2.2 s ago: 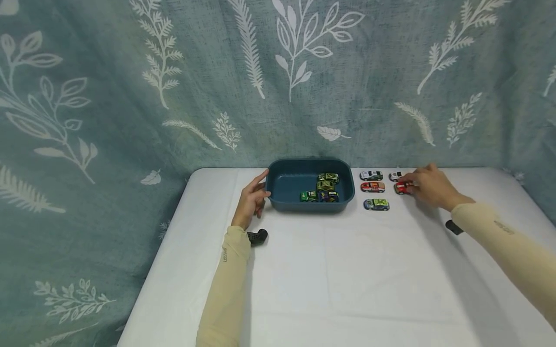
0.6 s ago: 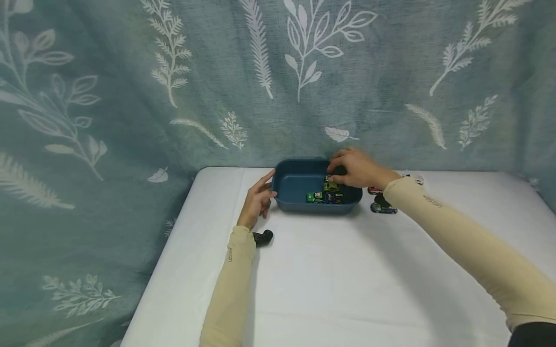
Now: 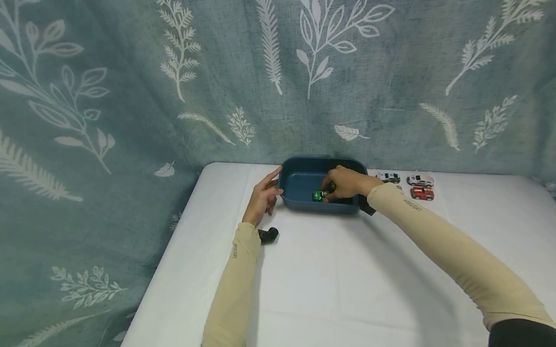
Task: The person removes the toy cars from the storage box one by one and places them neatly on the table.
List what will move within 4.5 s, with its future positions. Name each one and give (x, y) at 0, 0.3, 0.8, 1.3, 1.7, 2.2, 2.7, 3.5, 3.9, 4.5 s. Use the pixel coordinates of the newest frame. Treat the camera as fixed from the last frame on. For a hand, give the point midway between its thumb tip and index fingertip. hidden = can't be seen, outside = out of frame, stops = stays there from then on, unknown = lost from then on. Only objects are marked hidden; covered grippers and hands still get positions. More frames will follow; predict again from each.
green and white toy car: (321, 196) (322, 196) (330, 183) (379, 174) (420, 193) (427, 209) stops
right hand: (326, 196) (326, 196) (333, 184) (378, 176) (418, 194) (429, 209) (427, 211) (401, 186) (362, 170) (348, 176)

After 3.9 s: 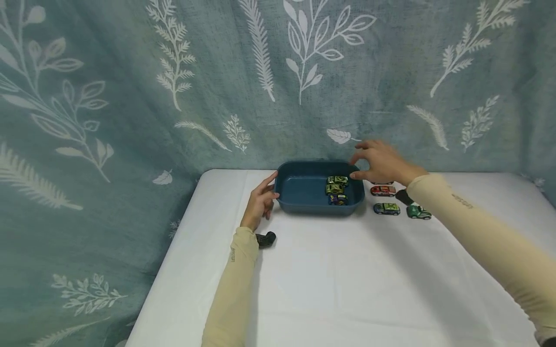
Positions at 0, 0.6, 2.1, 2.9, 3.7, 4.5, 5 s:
camouflage toy car: (338, 180) (336, 180) (334, 174) (370, 164) (431, 173) (448, 182) (446, 182)
right hand: (354, 172) (342, 178) (341, 174) (375, 164) (436, 173) (454, 182) (453, 182)

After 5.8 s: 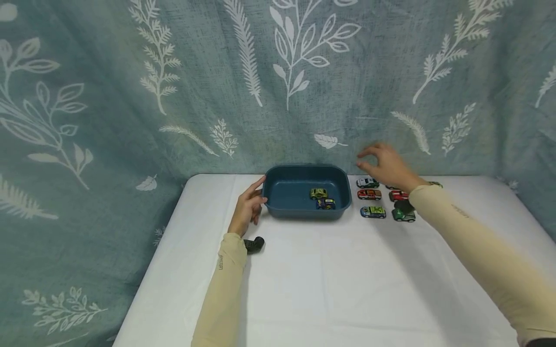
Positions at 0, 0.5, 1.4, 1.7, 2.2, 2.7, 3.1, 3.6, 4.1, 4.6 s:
olive green toy car: (319, 194) (319, 194) (319, 194) (318, 194) (319, 193) (319, 194) (320, 194) (320, 186) (328, 170) (366, 169)
right hand: (362, 163) (324, 176) (317, 185) (317, 189) (318, 191) (321, 190) (322, 191) (322, 183) (330, 167) (367, 167)

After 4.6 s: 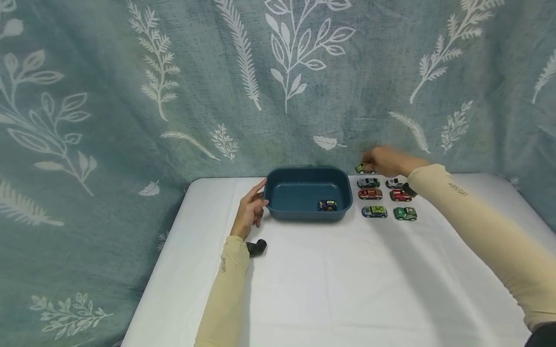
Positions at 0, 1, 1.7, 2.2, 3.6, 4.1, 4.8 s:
olive green toy car: (365, 169) (436, 193) (432, 196) hidden (433, 198) stops
blue and black toy car: (328, 205) (328, 205) (328, 205) (328, 205) (327, 205) (327, 191) (377, 179)
right hand: (367, 167) (435, 191) (432, 195) (385, 182) (330, 205) (327, 192) (374, 180)

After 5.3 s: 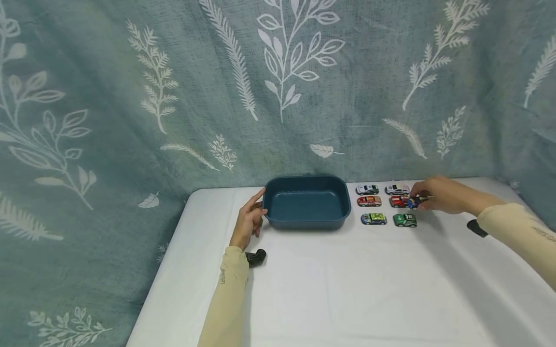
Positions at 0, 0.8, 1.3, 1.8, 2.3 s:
blue and black toy car: (418, 200) (440, 219) stops
right hand: (414, 203) (436, 221) (435, 221) (433, 205) (454, 192)

